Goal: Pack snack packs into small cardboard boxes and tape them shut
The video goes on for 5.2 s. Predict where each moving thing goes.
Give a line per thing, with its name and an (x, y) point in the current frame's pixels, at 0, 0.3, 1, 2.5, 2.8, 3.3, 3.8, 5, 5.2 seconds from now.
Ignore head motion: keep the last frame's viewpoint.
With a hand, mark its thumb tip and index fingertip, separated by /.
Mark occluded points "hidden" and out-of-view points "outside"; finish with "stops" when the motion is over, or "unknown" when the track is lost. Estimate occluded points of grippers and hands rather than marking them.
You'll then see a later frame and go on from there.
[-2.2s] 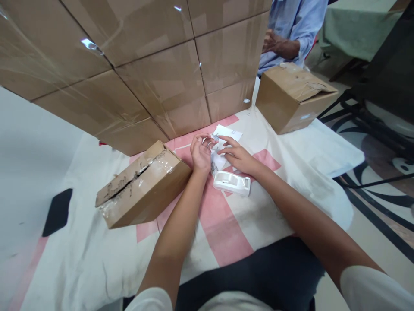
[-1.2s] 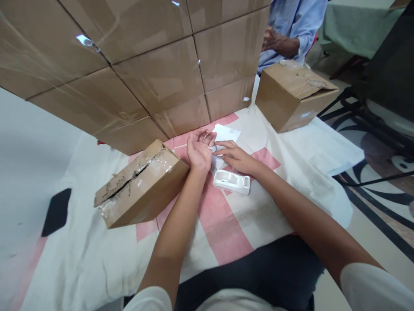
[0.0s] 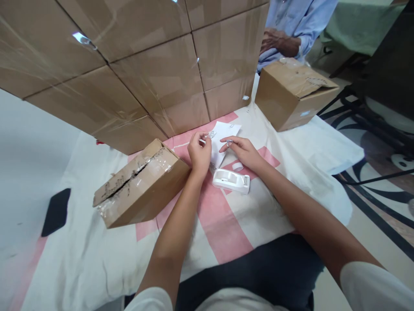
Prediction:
small white label sticker: (229, 143) (230, 141) (237, 133) (230, 138) stops
left hand: (208, 138)/(211, 136) (222, 139)/(223, 138) (224, 146)/(228, 143) (225, 141)/(226, 143) (227, 141)/(226, 142) (227, 143)/(227, 144) (228, 144)/(228, 148) (224, 140)/(224, 144) (223, 139)/(223, 143)
right hand: (227, 142)/(220, 143) (227, 140)/(222, 142) (235, 134)/(230, 132) (231, 140)/(233, 147) (231, 139)/(231, 146) (230, 142)/(228, 147) (231, 143)/(229, 150) (230, 142)/(228, 148) (230, 142)/(227, 146)

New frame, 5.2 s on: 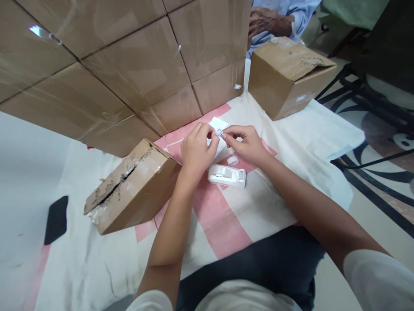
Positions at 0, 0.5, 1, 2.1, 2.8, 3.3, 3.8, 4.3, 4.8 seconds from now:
taped brown cardboard box: (132, 187) (132, 187) (132, 187) (132, 187) (154, 200) (155, 218) (161, 215) stops
small white label sticker: (219, 132) (223, 129) (228, 141) (218, 135) (213, 164) (191, 197) (195, 193) stops
left hand: (214, 133)/(214, 138) (201, 130)/(204, 136) (199, 129)/(202, 135) (215, 134)/(216, 138) (155, 182)/(147, 166) (160, 197)/(150, 179) (166, 194)/(155, 177) stops
right hand: (220, 135)/(219, 140) (223, 130)/(224, 136) (220, 141)/(222, 145) (218, 139)/(220, 143) (208, 167)/(205, 169) (197, 196)/(192, 198) (199, 195)/(195, 198) (199, 196)/(200, 197) (201, 198)/(204, 200)

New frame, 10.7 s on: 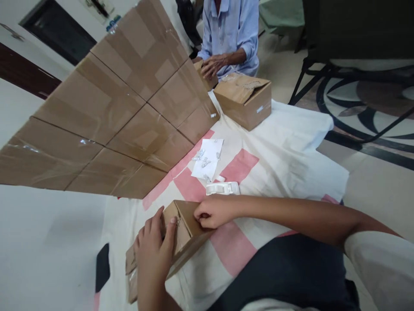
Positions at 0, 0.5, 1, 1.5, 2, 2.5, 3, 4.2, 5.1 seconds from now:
taped brown cardboard box: (170, 244) (174, 236) (179, 228) (225, 158) (289, 110) (274, 100) (265, 107) stops
small cardboard box with loose flaps: hidden hidden hidden hidden hidden hidden (102, 181) (54, 202) (110, 275)
red snack pack: hidden hidden (116, 193) (116, 193) (116, 193) (116, 193) (116, 193) (84, 217) (159, 299)
left hand: (170, 218)/(164, 209) (169, 220)/(165, 209) (171, 220)/(166, 208) (123, 261)/(126, 254) (172, 229)/(178, 227) (159, 236)/(166, 231) (112, 203)/(113, 198) (97, 214)/(89, 213) (146, 310)/(145, 289)
right hand: (204, 223)/(207, 227) (203, 222)/(202, 224) (200, 249)/(173, 204) (243, 230)/(263, 172) (288, 145)/(339, 104) (247, 122)/(280, 89) (114, 224)/(111, 219) (75, 215)/(82, 210) (135, 285)/(147, 285)

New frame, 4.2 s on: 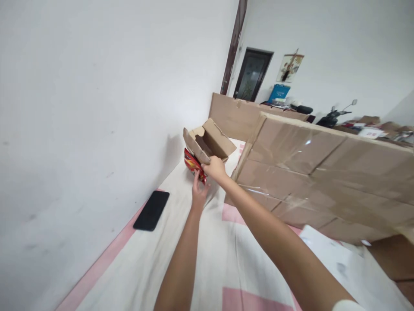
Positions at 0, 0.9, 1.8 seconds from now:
small cardboard box with loose flaps: (210, 144) outside outside
red snack pack: (194, 166) outside hidden
left hand: (210, 182)/(199, 168) outside unknown
right hand: (203, 165)/(204, 165) outside outside

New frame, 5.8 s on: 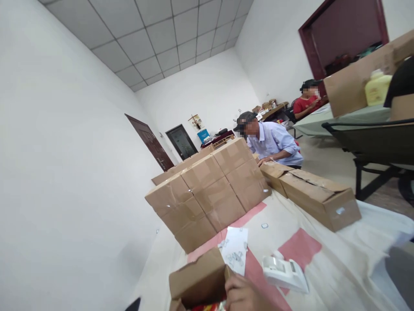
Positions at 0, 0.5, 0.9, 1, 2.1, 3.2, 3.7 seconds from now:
small cardboard box with loose flaps: (199, 285) (206, 292) (217, 304) (220, 304) (220, 297) (198, 299) (198, 299)
white tape dispenser: (285, 274) (285, 274) (285, 274) (285, 274) (285, 274) (287, 283) (292, 278)
right hand: outside (234, 309)/(233, 301) (235, 310)/(222, 269) (234, 288)/(226, 253) (235, 272)/(226, 251) (283, 257)/(291, 268) (274, 257)/(287, 270)

